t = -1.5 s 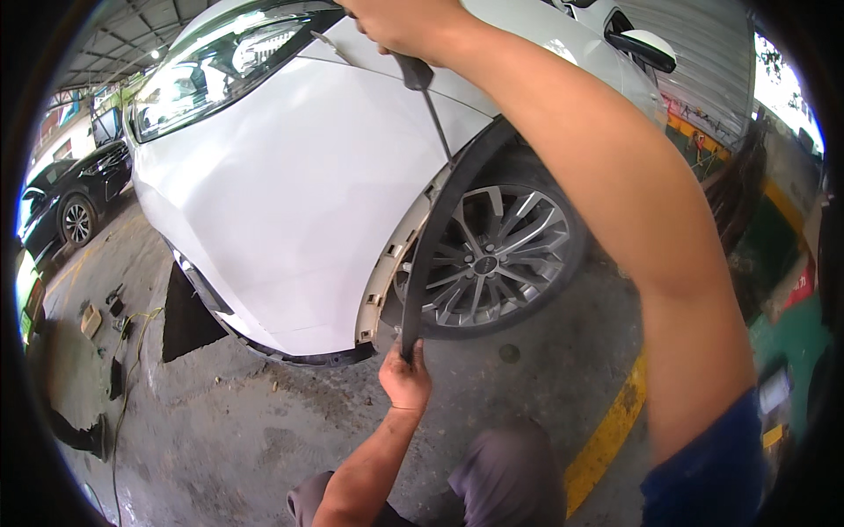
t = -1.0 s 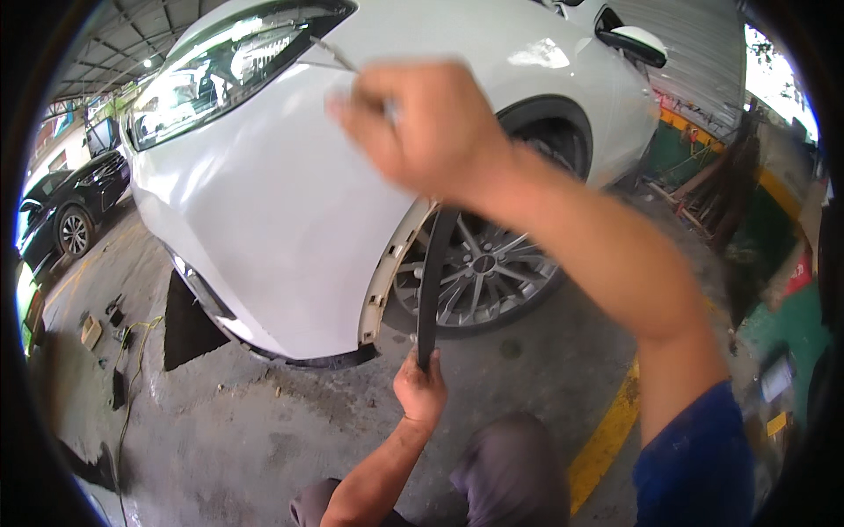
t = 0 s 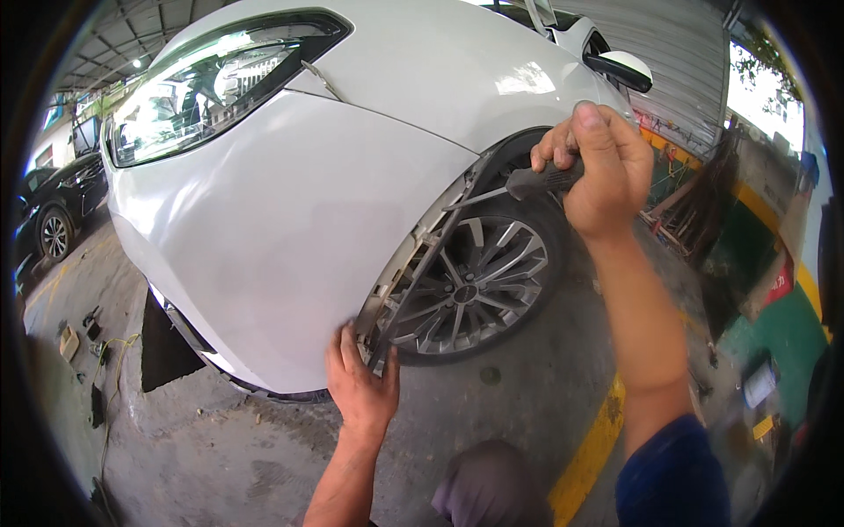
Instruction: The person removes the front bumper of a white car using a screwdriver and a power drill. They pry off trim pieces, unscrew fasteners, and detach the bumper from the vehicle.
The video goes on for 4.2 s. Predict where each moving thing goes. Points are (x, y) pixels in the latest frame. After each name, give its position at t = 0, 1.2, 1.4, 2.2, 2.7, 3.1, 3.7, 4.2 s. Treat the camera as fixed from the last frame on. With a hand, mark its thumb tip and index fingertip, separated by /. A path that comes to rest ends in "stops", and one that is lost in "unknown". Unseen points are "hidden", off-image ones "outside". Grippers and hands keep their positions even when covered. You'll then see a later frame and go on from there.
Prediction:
black and yellow screwdriver: (522, 184) (508, 64) (480, 108) (476, 122) (472, 120) (475, 134) (484, 143) (522, 104)
black wheel arch trim: (446, 227) (476, 188) (473, 184) (477, 215) (486, 186) (488, 183) (494, 175) (522, 155)
left hand: (392, 348)/(358, 324) (458, 303)/(423, 264) (342, 215)/(413, 236) (444, 179)/(445, 213) (409, 163)/(451, 201) (403, 181)/(457, 204) (409, 191)/(470, 207) (507, 150)/(500, 183)
right hand: (587, 105)/(567, 143) (479, 131)/(501, 113) (381, 172)/(410, 172) (446, 239)/(445, 242) (461, 233)/(451, 231) (455, 232)/(449, 231) (453, 230)/(448, 230) (482, 252)/(472, 249)

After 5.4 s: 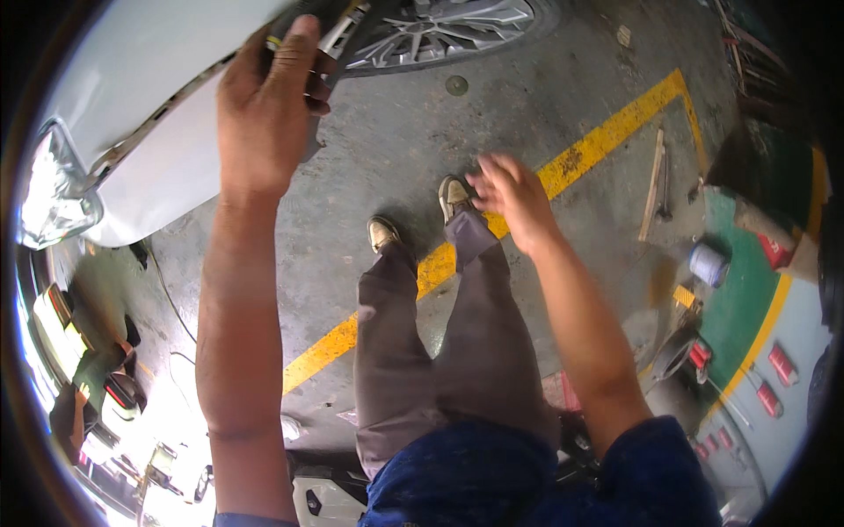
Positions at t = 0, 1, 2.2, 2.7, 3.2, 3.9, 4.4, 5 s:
black and yellow screwdriver: (280, 37) hidden (301, 8) outside (286, 73) (415, 101) (309, 220) (292, 194)
black wheel arch trim: (363, 26) (363, 26) (363, 26) outside (405, 36) (398, 47) (360, 30) (405, 6)
left hand: (304, 28)/(320, 50) (424, 314)/(420, 316) (479, 231)/(428, 157) (340, 53)/(321, 38) (282, 130)/(263, 124) (452, 162)/(422, 132) (358, 263)/(341, 255) (317, 252)/(315, 230)
right hand: (487, 161)/(478, 159) (511, 394)/(514, 389) (575, 215)/(551, 223) (450, 10)/(442, 11) (430, 22)/(410, 20) (457, 16)/(441, 23) (441, 55)/(447, 65) (350, 66)/(377, 27)

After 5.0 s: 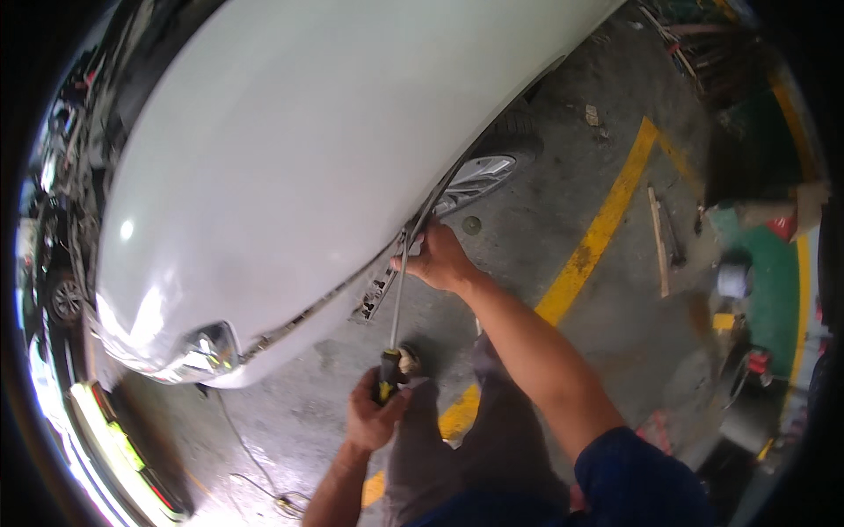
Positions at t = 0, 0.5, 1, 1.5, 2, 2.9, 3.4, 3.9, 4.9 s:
black and yellow screwdriver: (390, 358) (396, 288) (408, 253) (424, 256) (428, 254) (439, 238) (420, 230) (441, 246) (456, 227)
black wheel arch trim: (429, 208) (454, 204) (470, 179) (471, 169) (474, 166) (474, 169) (458, 195) (475, 166) (467, 183)
left hand: (405, 389)/(401, 376) (403, 322)/(395, 287) (432, 259)/(425, 234) (441, 275)/(420, 238) (444, 273)/(425, 238) (437, 254)/(418, 227) (408, 235)/(406, 225) (438, 262)/(437, 229) (454, 236)/(436, 224)
right hand: (402, 260)/(413, 225) (434, 268)/(424, 236) (440, 271)/(428, 239) (434, 275)/(425, 229) (436, 273)/(425, 230) (437, 270)/(424, 234) (435, 273)/(428, 239) (434, 272)/(427, 234) (449, 277)/(439, 247)

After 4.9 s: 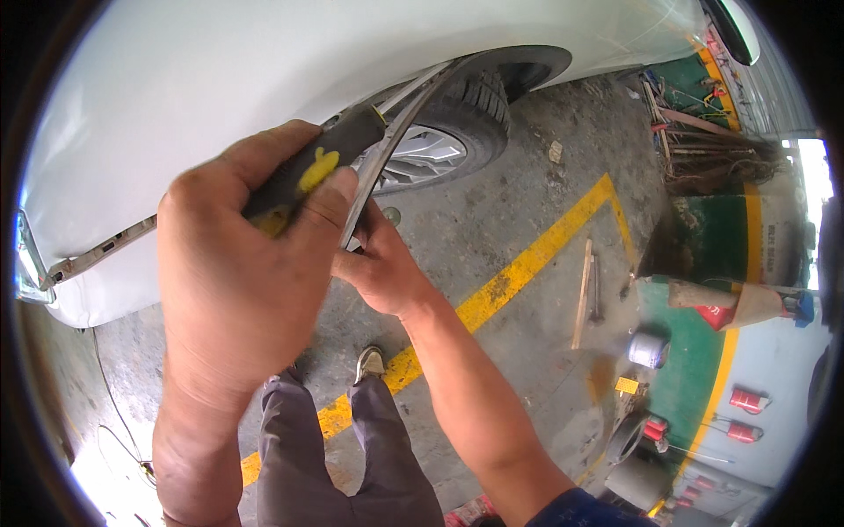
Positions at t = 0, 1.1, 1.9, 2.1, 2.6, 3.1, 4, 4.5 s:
black and yellow screwdriver: (351, 134) (291, 219) (252, 502) outside outside outside (710, 248) (708, 139)
black wheel arch trim: (398, 129) (423, 135) (364, 139) (362, 146) (374, 133) (374, 133) (363, 123) (379, 136)
left hand: (347, 171)/(326, 151) (286, 285)/(262, 246) outside/(255, 508) outside outside outside/(539, 517) (416, 126)/(424, 134) (387, 114)/(394, 122)
right hand: (333, 257)/(333, 212) (334, 275)/(338, 242) (290, 239)/(307, 233) (291, 233)/(307, 231) (357, 435)/(353, 402) outside (723, 290)/(713, 249) (738, 165)/(730, 129)

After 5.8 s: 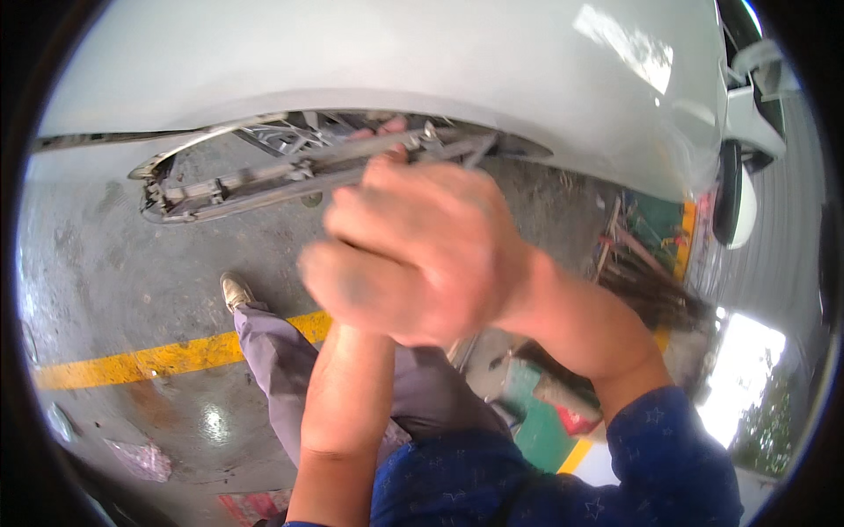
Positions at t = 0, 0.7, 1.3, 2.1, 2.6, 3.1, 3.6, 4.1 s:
black and yellow screwdriver: (477, 154) (325, 209) (310, 191) (312, 129) (292, 220) (308, 192) (474, 135) (535, 326)
black wheel arch trim: (369, 155) (504, 139) (487, 131) (499, 133) (480, 134) (491, 131) (487, 145) (347, 185)
left hand: (385, 154)/(359, 138) (378, 160)/(356, 143) (378, 144)/(359, 130) (384, 137)/(371, 125) (374, 159)/(361, 145) (374, 159)/(366, 147) (383, 167)/(372, 159) (389, 147)/(370, 153)
right hand: (339, 281)/(366, 269) (334, 227)/(346, 197) (324, 209)/(332, 178) (291, 146)/(338, 114) (320, 231)/(316, 211) (313, 200)/(321, 166) (329, 267)/(346, 250) (513, 350)/(505, 318)

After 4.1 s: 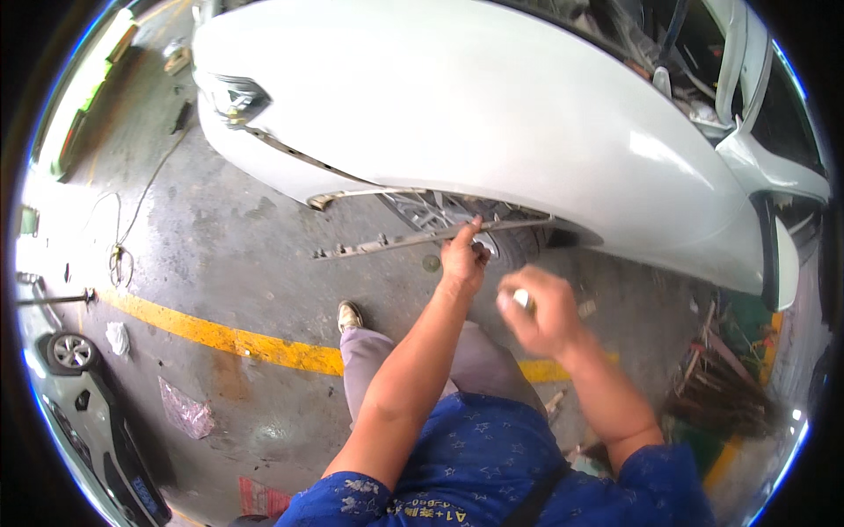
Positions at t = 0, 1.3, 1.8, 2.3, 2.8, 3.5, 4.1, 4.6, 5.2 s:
black and yellow screwdriver: (520, 298) (447, 233) (443, 236) (436, 241) (444, 239) (448, 238) (445, 232) (447, 218) (356, 314)
black wheel arch trim: (448, 233) (430, 235) (424, 241) (405, 253) (415, 247) (424, 244) (421, 236) (421, 215) (388, 207)
left hand: (477, 220)/(467, 224) (417, 225)/(414, 220) (422, 232)/(416, 233) (408, 243)/(402, 240) (422, 233)/(418, 224) (444, 237)/(411, 229) (448, 232)/(443, 212) (429, 216)/(415, 213) (261, 374)/(264, 375)
right hand: (504, 305)/(505, 292) (467, 255)/(466, 233) (461, 259)/(462, 238) (453, 260)/(456, 243) (454, 260)/(462, 243) (458, 261)/(465, 240) (463, 252)/(467, 239) (466, 245)/(471, 212) (380, 299)/(375, 281)

